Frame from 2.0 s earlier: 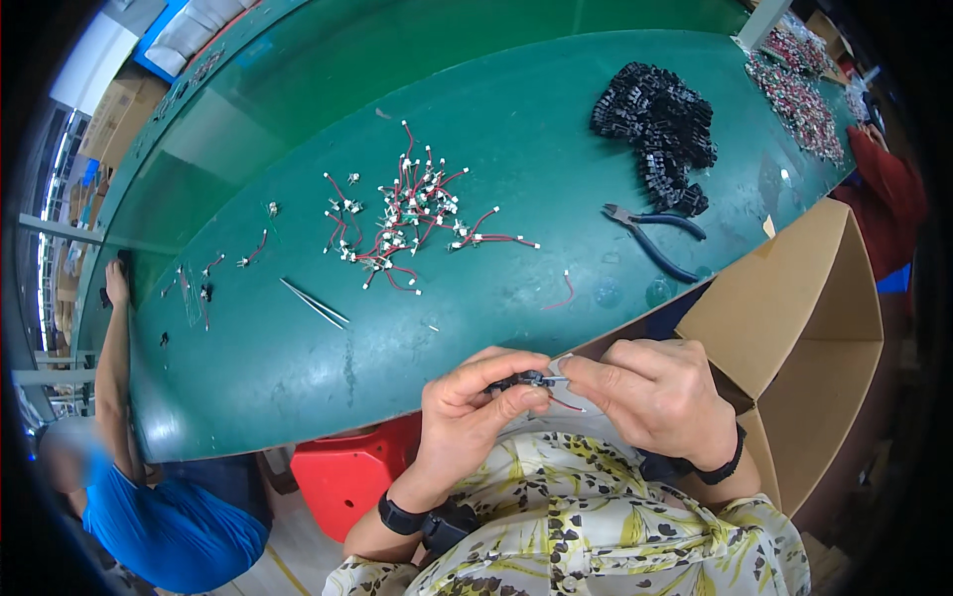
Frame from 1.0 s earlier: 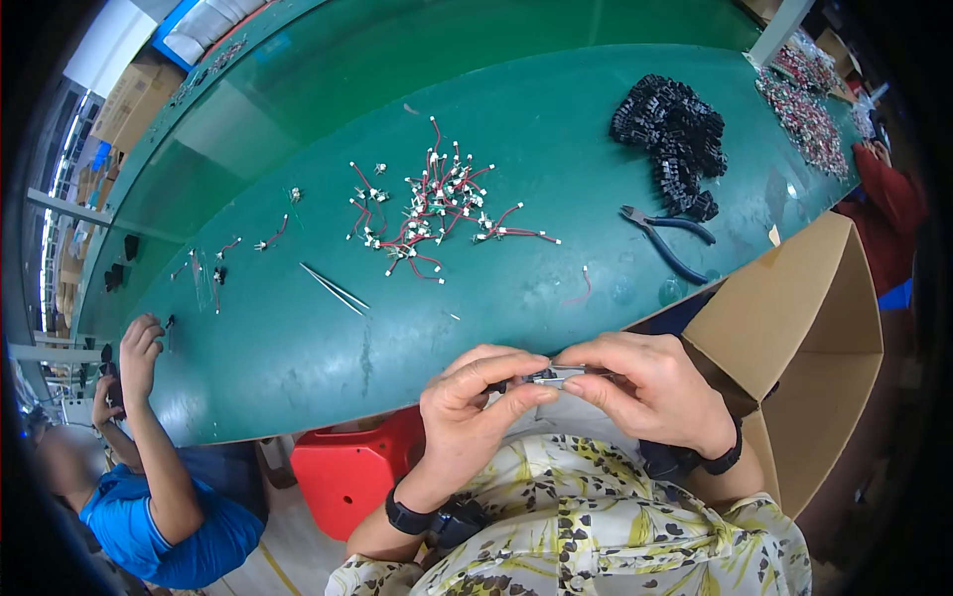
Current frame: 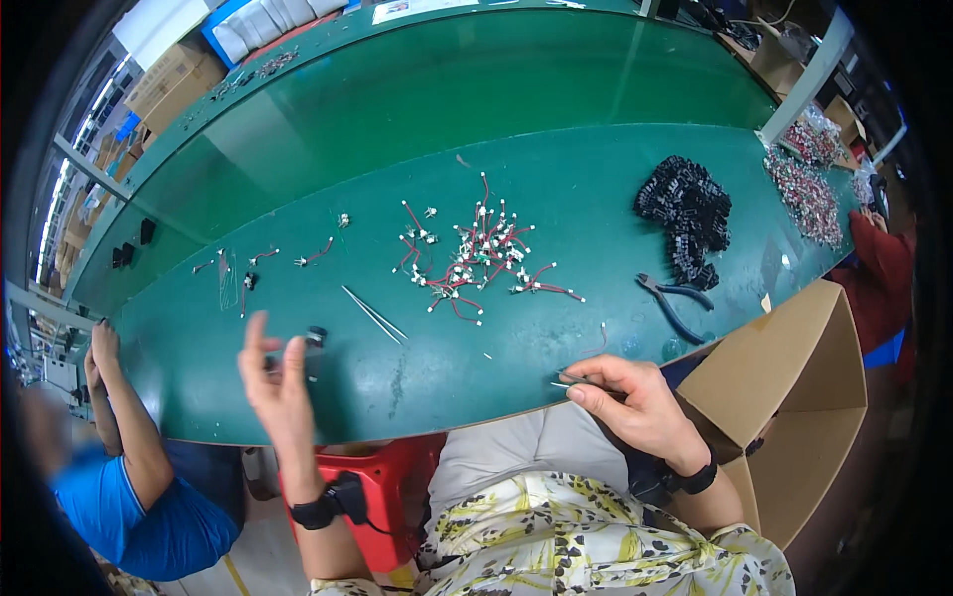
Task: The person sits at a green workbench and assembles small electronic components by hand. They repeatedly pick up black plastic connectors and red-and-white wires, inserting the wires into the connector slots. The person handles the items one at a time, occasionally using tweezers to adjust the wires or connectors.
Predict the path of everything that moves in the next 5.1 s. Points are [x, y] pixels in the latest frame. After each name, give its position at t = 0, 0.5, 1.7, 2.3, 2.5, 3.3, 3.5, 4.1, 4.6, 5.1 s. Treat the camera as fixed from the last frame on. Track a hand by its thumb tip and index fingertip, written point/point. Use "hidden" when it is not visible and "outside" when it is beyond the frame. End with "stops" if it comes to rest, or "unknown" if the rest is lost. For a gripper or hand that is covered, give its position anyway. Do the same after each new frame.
metal tweezers: [584, 384] [547, 290] [614, 403] [597, 423] [590, 427] [585, 437] [586, 435] [595, 460] stops
black plastic connector: [316, 337] [245, 297] stops
red wire with white plug and small board: [313, 349] [247, 314] stops
black plastic connector: hidden [500, 363] [556, 393] [567, 401] [570, 403] [569, 400] [571, 396] [579, 412] [582, 401] [585, 412]
red wire with white plug and small board: [536, 273] [523, 284] [577, 400] [576, 406] [579, 409] [578, 411] [579, 411] [581, 428] [590, 414] [590, 424]
left hand: [293, 344]/[263, 317] [514, 381]/[519, 339] [558, 409]/[545, 367] [563, 429]/[559, 389] [566, 427]/[565, 392] [557, 430]/[566, 387] [555, 428]/[568, 387] [563, 453]/[577, 404] [569, 448]/[568, 397] [568, 451]/[581, 412]
right hand: [574, 394]/[570, 376] [543, 298]/[537, 279] [593, 410]/[585, 390] [592, 416]/[591, 403] [601, 422]/[595, 406] [597, 419]/[591, 406] [596, 419]/[590, 406] [596, 442]/[588, 424] [604, 437]/[600, 417] [603, 442]/[596, 421]

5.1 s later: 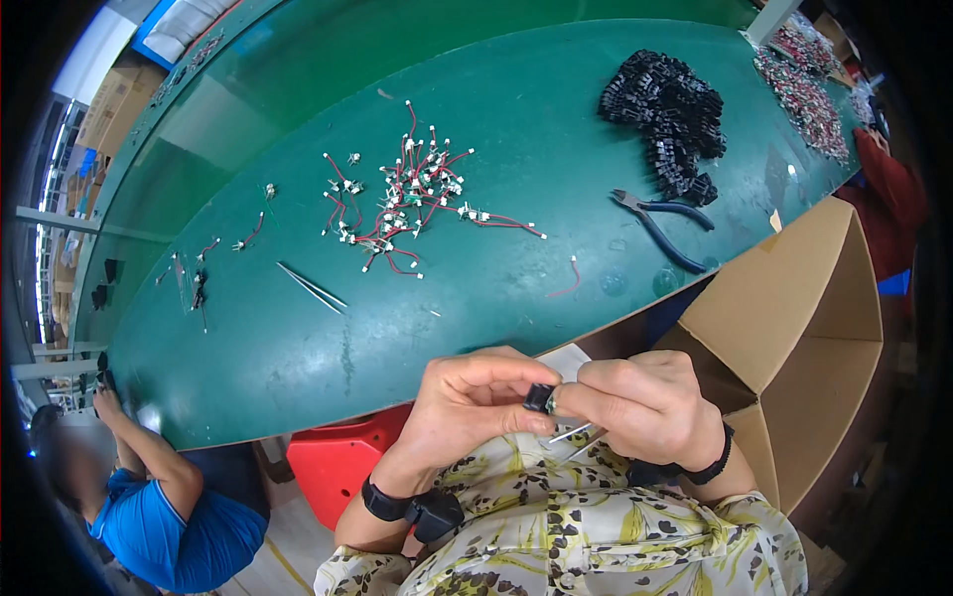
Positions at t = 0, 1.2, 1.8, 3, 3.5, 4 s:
metal tweezers: [578, 438] [586, 406] [624, 386] [575, 355] [526, 228] [545, 171]
black plastic connector: [538, 398] [551, 385] [530, 375] [342, 329] [200, 303] [200, 303]
red wire with white plug and small board: [554, 404] [574, 399] [569, 392] [378, 328] [187, 310] [187, 310]
black plastic connector: hidden hidden hidden hidden [380, 334] [470, 328]
red wire with white plug and small board: hidden hidden hidden hidden [484, 221] [507, 167]
left hand: [542, 423]/[553, 376] [544, 396]/[560, 359] [529, 391]/[537, 358] [335, 331]/[336, 307] [383, 350]/[389, 293] [475, 350]/[472, 290]
right hand: [583, 411]/[570, 390] [585, 399]/[563, 364] [629, 388]/[623, 342] [579, 369]/[575, 346] [511, 244]/[516, 214] [512, 184]/[511, 174]

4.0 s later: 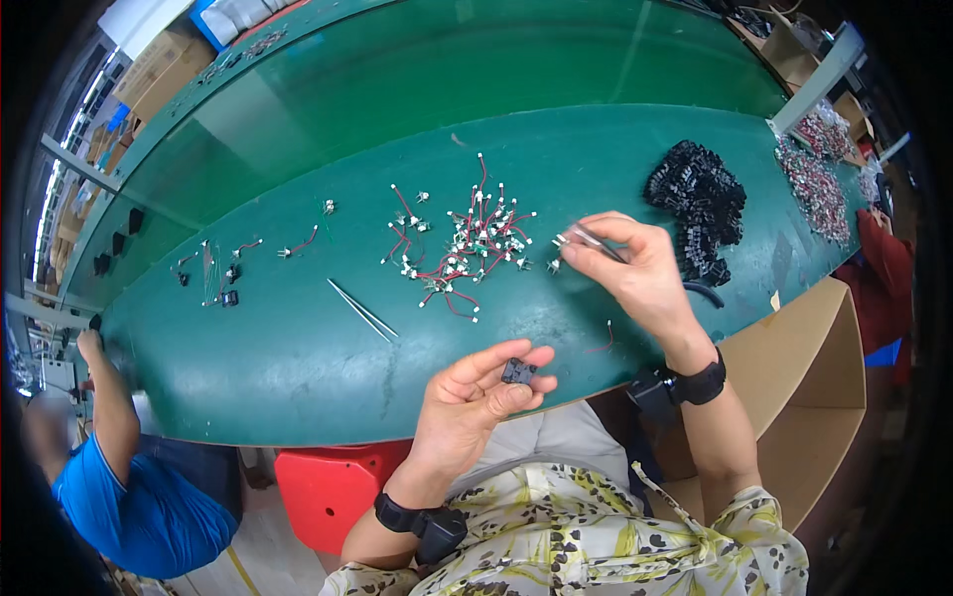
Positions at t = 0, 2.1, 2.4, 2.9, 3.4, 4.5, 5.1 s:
metal tweezers: [599, 244] [618, 440] [620, 447] [621, 451] [614, 452] [609, 460] [616, 450]
black plastic connector: [517, 371] [571, 412] [574, 418] [569, 417] [569, 421] [564, 423] [577, 421]
red wire with white plug and small board: [567, 235] [610, 437] [612, 444] [609, 445] [607, 447] [599, 454] [613, 438]
left hand: [520, 391]/[522, 338] [572, 433]/[583, 395] [574, 440]/[590, 400] [575, 446]/[582, 391] [574, 450]/[581, 397] [567, 447]/[574, 403] [577, 438]/[585, 400]
right hand: [571, 251]/[569, 242] [611, 427]/[600, 412] [613, 430]/[603, 416] [602, 426]/[596, 416] [603, 429]/[596, 418] [594, 434]/[588, 421] [605, 434]/[600, 415]

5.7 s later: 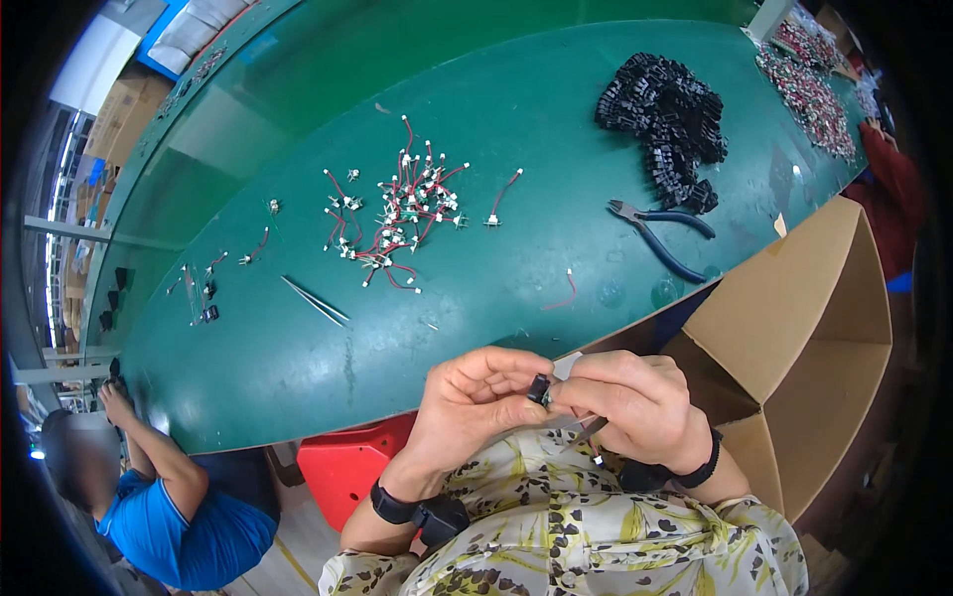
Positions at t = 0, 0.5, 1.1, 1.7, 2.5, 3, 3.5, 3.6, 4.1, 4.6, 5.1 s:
metal tweezers: [590, 429] [591, 410] [575, 418] [548, 457] [493, 420] [429, 304] [242, 42] [270, 54] [519, 173] [528, 183] [577, 251]
black plastic connector: [538, 389] [533, 379] [525, 364] [485, 402] [466, 348] [315, 316] [315, 329] [317, 326] [317, 325] [433, 352] [469, 304]
red wire with white plug and small board: [581, 428] [579, 407] [562, 408] [529, 447] [489, 403] [407, 317] hidden hidden hidden hidden hidden
red wire with white plug and small board: [502, 192] [502, 192] [502, 192] [502, 192] [502, 192] [502, 192] [502, 192] [502, 192] [502, 200] [501, 208] [526, 280]
left hand: [537, 412]/[545, 361] [533, 401]/[536, 352] [529, 383]/[529, 331] [483, 424]/[481, 374] [450, 368]/[470, 331] [300, 325]/[302, 300] [317, 341]/[312, 316] [317, 341]/[315, 315] [317, 345]/[305, 312] [434, 372]/[436, 330] [475, 328]/[466, 284]
right hand: [570, 406]/[566, 393] [568, 385]/[557, 378] [557, 380]/[547, 371] [525, 409]/[499, 405] [500, 384]/[465, 375] [407, 343]/[410, 325] [231, 77]/[249, 62] [262, 85]/[276, 80] [488, 201]/[509, 191] [501, 211]/[546, 208] [531, 280]/[532, 275]

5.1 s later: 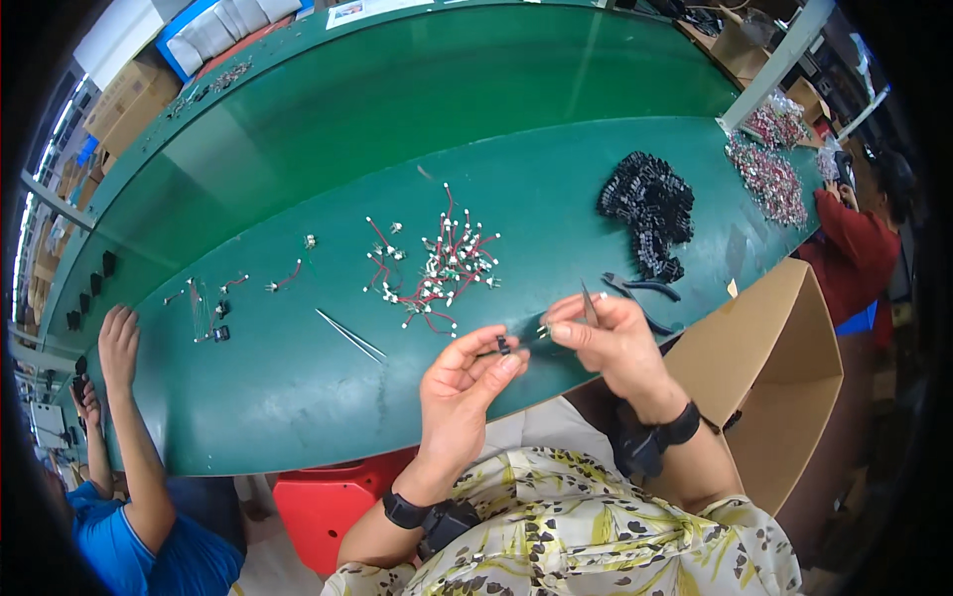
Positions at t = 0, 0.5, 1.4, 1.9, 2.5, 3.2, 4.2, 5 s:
metal tweezers: [590, 307] [592, 378] [635, 405] [604, 450] [646, 394] [579, 412] [580, 397] [536, 383]
black plastic connector: [503, 344] [547, 369] [560, 392] [570, 403] [562, 386] [552, 404] [531, 395] [428, 391]
red wire with white plug and small board: [554, 326] [589, 381] [617, 404] [590, 417] [553, 419] [562, 430] [538, 399] hidden
left hand: [509, 363]/[500, 329] [546, 389]/[539, 354] [553, 411]/[559, 369] [560, 421]/[572, 382] [555, 400]/[562, 365] [551, 420]/[555, 383] [535, 407]/[528, 378] [428, 393]/[425, 374]
right hand: [557, 327]/[553, 324] [579, 391]/[572, 380] [595, 405]/[598, 387] [596, 424]/[592, 406] [606, 399]/[606, 371] [591, 421]/[590, 403] [577, 412]/[576, 388] [546, 394]/[550, 382]

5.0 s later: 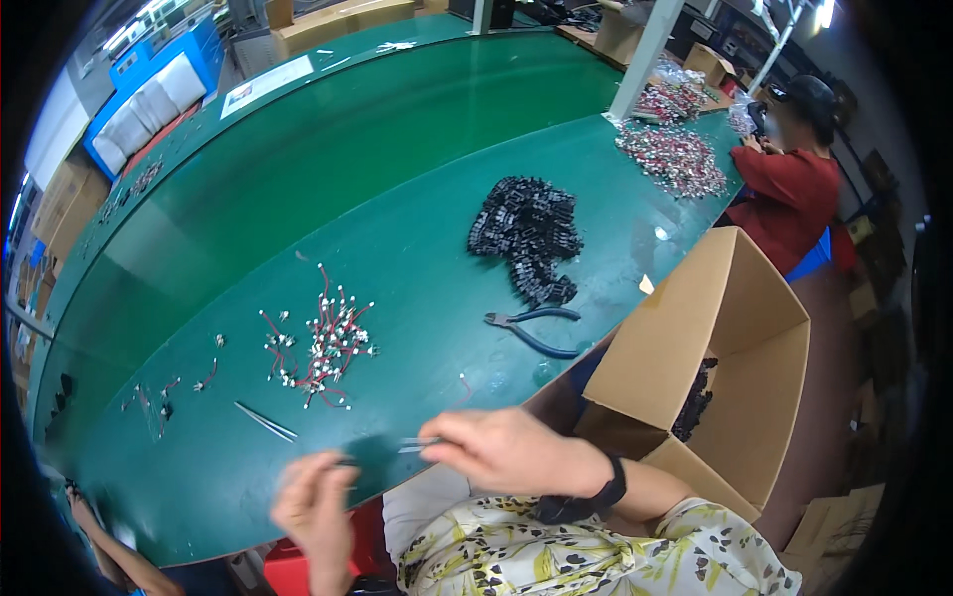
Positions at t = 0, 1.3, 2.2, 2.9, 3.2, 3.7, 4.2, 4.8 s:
metal tweezers: [421, 444] [465, 450] [380, 339] [432, 346] [465, 406] [487, 456] [504, 441] [505, 435]
black plastic connector: [345, 463] [125, 487] stops
bunch of black plastic connectors: hidden [411, 459] [366, 445] [391, 433] [399, 446] [417, 455] stops
red wire with white plug and small board: hidden hidden [358, 348] [417, 368] [447, 414] [469, 448] [487, 438] [491, 433]
left hand: [338, 467]/[330, 451] [418, 480]/[406, 437] [360, 454]/[369, 421] [397, 445]/[395, 412] [420, 457]/[396, 421] [435, 466]/[423, 430] [448, 469]/[422, 434] [450, 465]/[423, 434]
right hand: [433, 454]/[438, 440] [444, 480]/[422, 439] [376, 360]/[381, 338] [419, 376]/[414, 376] [445, 427]/[435, 426] [473, 455]/[452, 444] [470, 459]/[459, 445] [470, 452]/[461, 438]

